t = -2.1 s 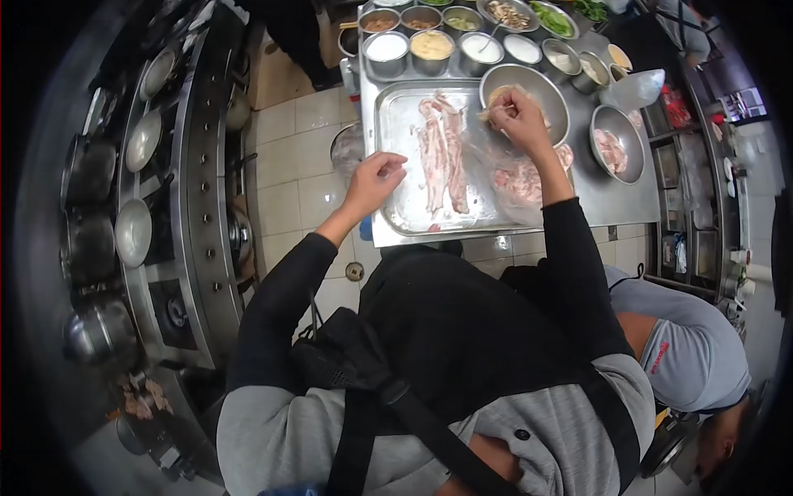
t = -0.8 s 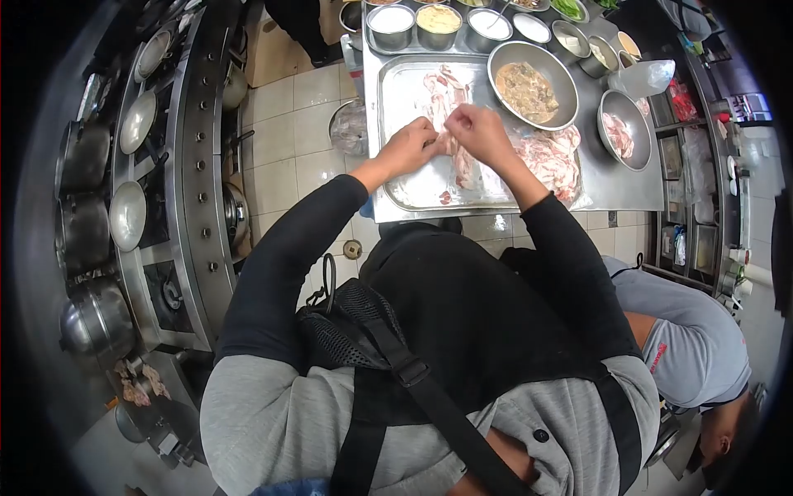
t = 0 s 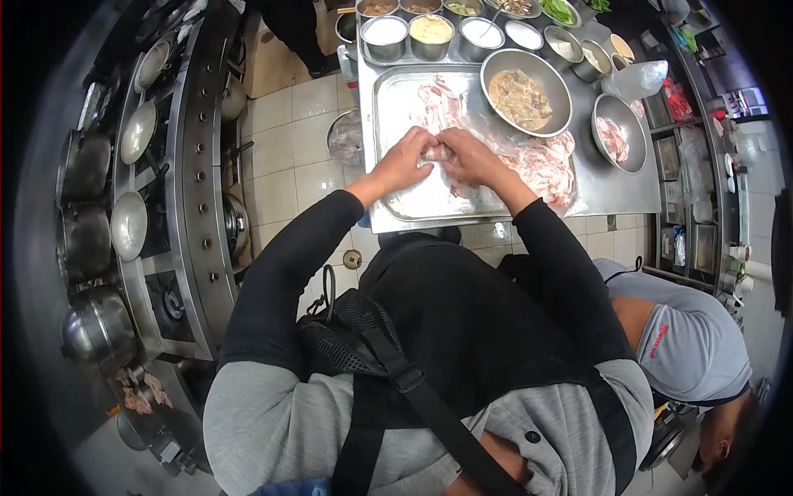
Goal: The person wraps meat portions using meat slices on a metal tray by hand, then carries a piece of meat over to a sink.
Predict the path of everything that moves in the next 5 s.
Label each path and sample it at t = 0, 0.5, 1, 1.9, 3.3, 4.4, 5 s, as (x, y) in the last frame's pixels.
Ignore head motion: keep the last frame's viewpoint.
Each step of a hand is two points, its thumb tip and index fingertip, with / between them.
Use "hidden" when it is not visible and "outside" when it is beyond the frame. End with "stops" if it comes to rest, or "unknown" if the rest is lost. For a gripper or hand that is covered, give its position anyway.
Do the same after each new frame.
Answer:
thin raw meat slice: (436, 149) (436, 125) (428, 174) (436, 111) (625, 134) hidden hidden
marinated meat portion: hidden hidden hidden hidden hidden (477, 128) (458, 154)
left hand: (433, 164)/(434, 146) (430, 140)/(434, 122) (422, 184)/(423, 168) (433, 122)/(438, 101) (441, 163)/(440, 139) (438, 159)/(440, 138) (454, 155)/(453, 148)
right hand: (444, 157)/(439, 141) (443, 134)/(449, 122) (436, 183)/(436, 168) (433, 115)/(435, 109) (621, 124)/(629, 124) (483, 131)/(486, 124) (463, 168)/(468, 165)

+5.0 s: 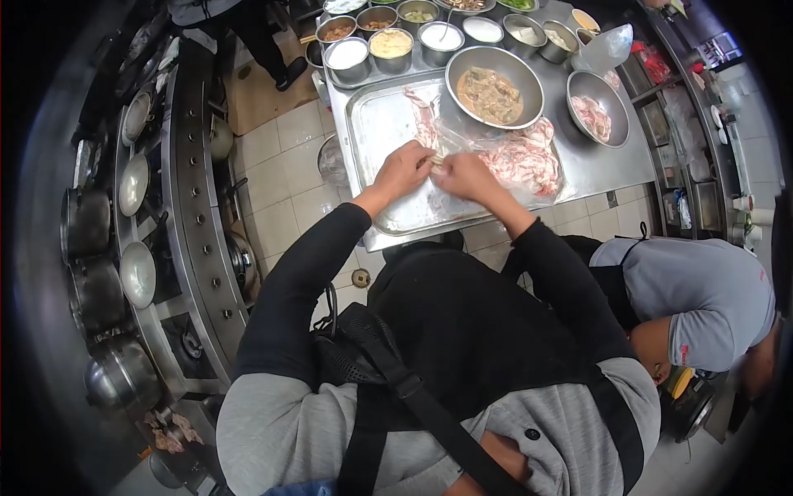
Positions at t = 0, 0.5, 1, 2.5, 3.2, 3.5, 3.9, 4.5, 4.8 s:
thin raw meat slice: (430, 139) (427, 149) (428, 140) (421, 143) (401, 160) (424, 182) (560, 125) hidden hidden
left hand: (432, 164)/(430, 157) (426, 164)/(428, 142) (430, 135)/(428, 135) (421, 152)/(419, 136) (405, 145)/(418, 143) (408, 145)/(439, 175) (426, 213)/(431, 184) (489, 208)/(505, 180) (489, 196)/(493, 180)
right hand: (443, 175)/(447, 171) (440, 156)/(439, 145) (432, 146)/(430, 133) (427, 152)/(425, 134) (444, 134)/(444, 133) (418, 198)/(418, 154) (567, 113)/(555, 110) (522, 171)/(518, 165) (537, 149)/(537, 154)

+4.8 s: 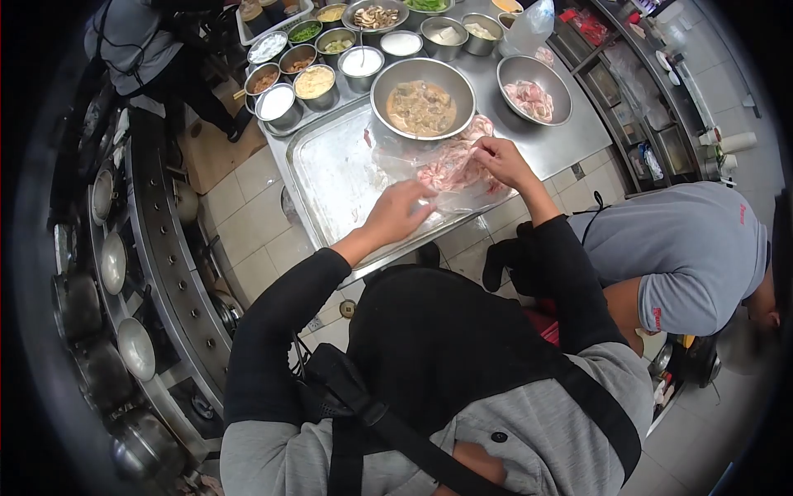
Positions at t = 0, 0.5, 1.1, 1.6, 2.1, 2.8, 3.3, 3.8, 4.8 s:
thin raw meat slice: (472, 155) (397, 129) (320, 199) (311, 186) stops
thin raw meat slice: hidden hidden hidden hidden (457, 155) (391, 114) (322, 178) (348, 201) (325, 173)
left hand: (433, 212)/(435, 195) (395, 122)/(397, 123) (315, 151)/(304, 146) (358, 233)/(345, 201) (384, 180)/(384, 166) (424, 144)/(429, 139) (357, 171)/(354, 142) (344, 194)/(330, 186) (335, 146)/(329, 141)
right hand: (475, 151)/(476, 155) (425, 135)/(421, 109) (355, 247)/(356, 244) (460, 170)/(459, 164) (459, 151)/(452, 152) (390, 90)/(390, 79) (360, 184)/(362, 185) (354, 177)/(346, 174) (376, 209)/(374, 202)

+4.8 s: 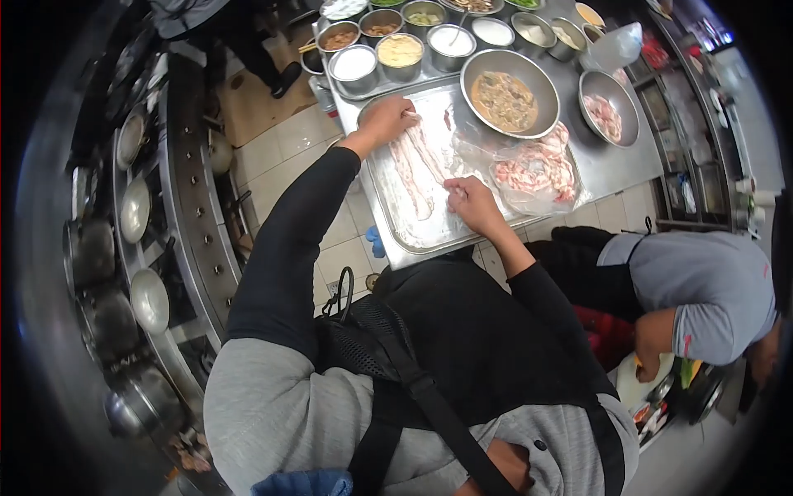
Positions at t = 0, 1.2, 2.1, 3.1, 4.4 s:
thin raw meat slice: (406, 174) (406, 174) (406, 174) (406, 174) (408, 199)
thin raw meat slice: (428, 154) (407, 180) (432, 197) (432, 197) hidden
short raw meat strip: hidden (477, 184) (440, 189) (421, 199) hidden
left hand: (415, 122)/(408, 115) (389, 131)/(377, 116) (424, 185)/(423, 187) (392, 150)/(392, 145) (416, 202)/(411, 188)
right hand: (451, 196)/(448, 187) (431, 218)/(438, 209) (459, 190)/(449, 185) (481, 154)/(482, 151) (415, 188)/(415, 182)

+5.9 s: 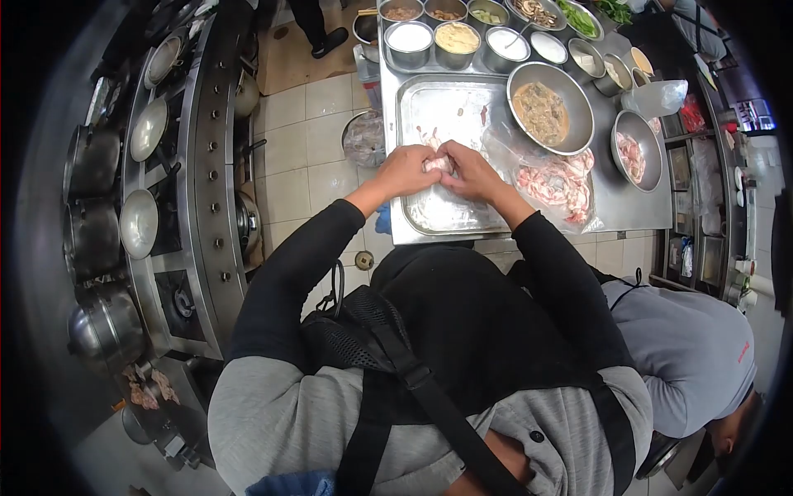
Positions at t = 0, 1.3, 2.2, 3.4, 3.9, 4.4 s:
thin raw meat slice: (437, 164) (432, 156) (645, 142) hidden hidden hidden
thin raw meat slice: hidden hidden hidden (564, 151) (438, 162) (445, 176)
left hand: (436, 175)/(432, 163) (427, 123)/(447, 144) (442, 142)/(448, 150) (547, 143)/(550, 129) (434, 137)/(433, 129) (449, 196)/(450, 182)
right hand: (443, 177)/(441, 156) (467, 149)/(472, 131) (640, 117)/(644, 120) (562, 143)/(554, 146) (446, 181)/(442, 176) (543, 195)/(542, 191)

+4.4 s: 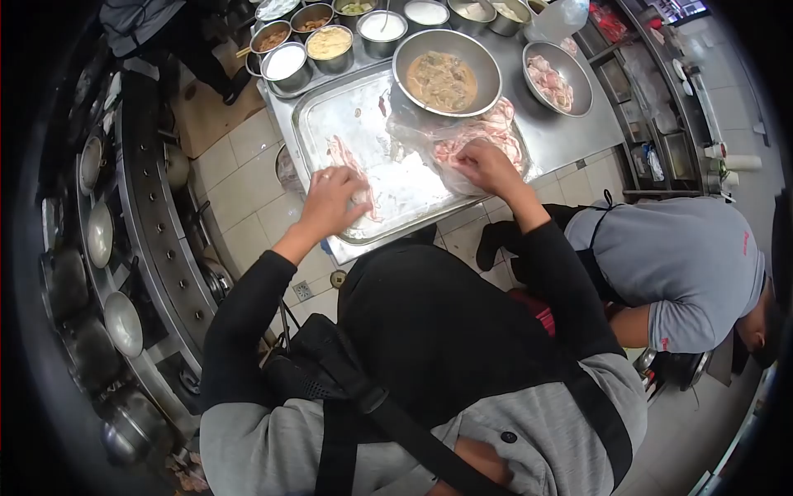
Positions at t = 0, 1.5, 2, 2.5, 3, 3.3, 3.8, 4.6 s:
thin raw meat slice: hidden hidden hidden (431, 107) (380, 128) (394, 124) (364, 123) (361, 142)
left hand: (366, 202)/(363, 188) (381, 129)/(390, 127) (424, 158)/(411, 140) (431, 118)/(434, 105) (360, 126)/(361, 109) (388, 134)/(393, 126) (362, 124)/(363, 125) (358, 131)/(362, 127)
right hand: (464, 162)/(462, 158) (517, 101)/(508, 95) (460, 139)/(453, 130) (437, 113)/(438, 106) (385, 119)/(383, 118) (377, 106)/(376, 103) (372, 131)/(369, 127) (358, 142)/(352, 145)

